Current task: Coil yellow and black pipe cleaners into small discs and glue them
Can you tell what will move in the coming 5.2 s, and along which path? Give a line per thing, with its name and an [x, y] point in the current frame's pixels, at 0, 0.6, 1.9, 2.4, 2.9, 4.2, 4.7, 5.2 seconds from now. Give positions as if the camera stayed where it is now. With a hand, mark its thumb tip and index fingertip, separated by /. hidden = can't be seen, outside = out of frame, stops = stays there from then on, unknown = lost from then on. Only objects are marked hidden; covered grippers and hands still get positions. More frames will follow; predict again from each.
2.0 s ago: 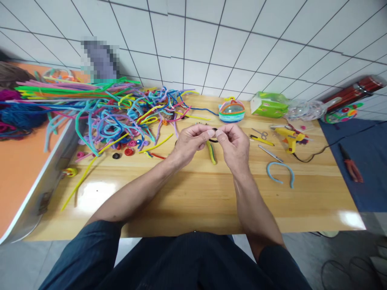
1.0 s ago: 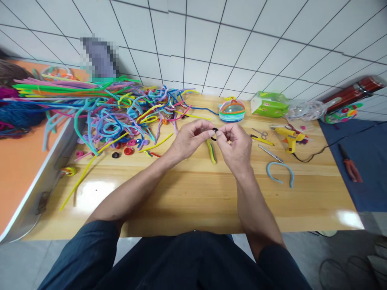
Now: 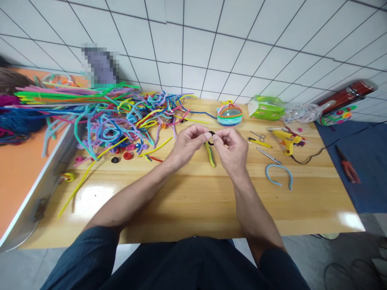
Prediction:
left hand: [217, 135]/[207, 135] [217, 139]/[212, 136] [210, 133]/[207, 135] [209, 136]/[208, 139] [210, 132]/[207, 136] [208, 133]/[207, 137] [209, 135]/[209, 138] [209, 131]/[206, 135]

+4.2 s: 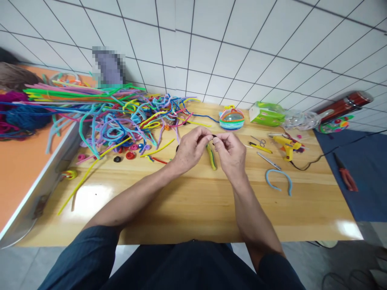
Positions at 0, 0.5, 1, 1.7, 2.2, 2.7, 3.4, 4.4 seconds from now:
right hand: [213, 138]/[213, 140] [216, 139]/[214, 143] [214, 138]/[213, 140] [212, 138]/[212, 139] [215, 140]/[213, 142] [216, 140]/[215, 142] [215, 138]/[211, 134] [213, 140]/[211, 132]

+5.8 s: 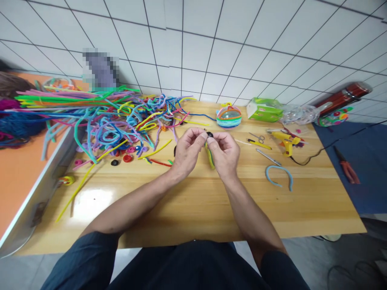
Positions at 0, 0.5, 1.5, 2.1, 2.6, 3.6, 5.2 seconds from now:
black pipe cleaner coil: [209, 135] [210, 137] [212, 137] [209, 144] [211, 142] [219, 183] [208, 169]
left hand: [210, 133]/[204, 138] [211, 135]/[205, 140] [213, 138]/[206, 142] [210, 143]/[205, 146] [217, 142]/[209, 146] [225, 189]/[215, 183] [208, 170]/[206, 174]
right hand: [207, 138]/[210, 138] [209, 138]/[211, 141] [211, 139]/[212, 131] [209, 145]/[210, 143] [211, 143]/[211, 140] [218, 185]/[219, 182] unknown

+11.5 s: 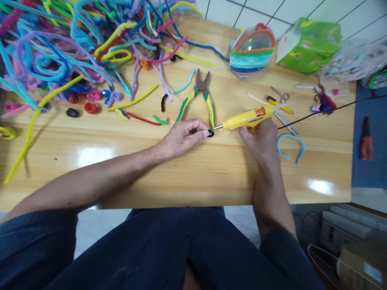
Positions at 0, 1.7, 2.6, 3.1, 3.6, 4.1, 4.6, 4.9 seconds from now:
black pipe cleaner coil: [210, 134] [207, 127] [206, 124] [207, 125] [207, 128] [208, 127] stops
yellow hot glue gun: [250, 118] [324, 113] stops
left hand: [211, 134]/[205, 138] [207, 128]/[202, 132] [208, 124]/[202, 130] [206, 125]/[204, 130] [207, 128]/[204, 133] [207, 127]/[205, 132] stops

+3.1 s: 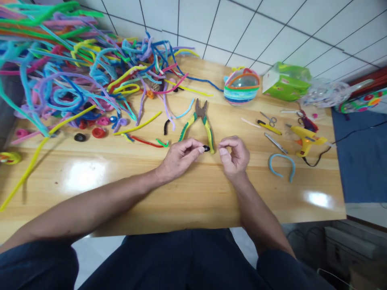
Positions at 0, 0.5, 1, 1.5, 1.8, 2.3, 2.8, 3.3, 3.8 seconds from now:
right hand: [220, 149]/[218, 147] [220, 140]/[216, 142] [220, 141]/[216, 143] [214, 147]/[213, 150] [208, 149]/[209, 153] [208, 149]/[208, 154] [207, 149]/[208, 154] [206, 150]/[208, 147] [208, 150]/[209, 155]

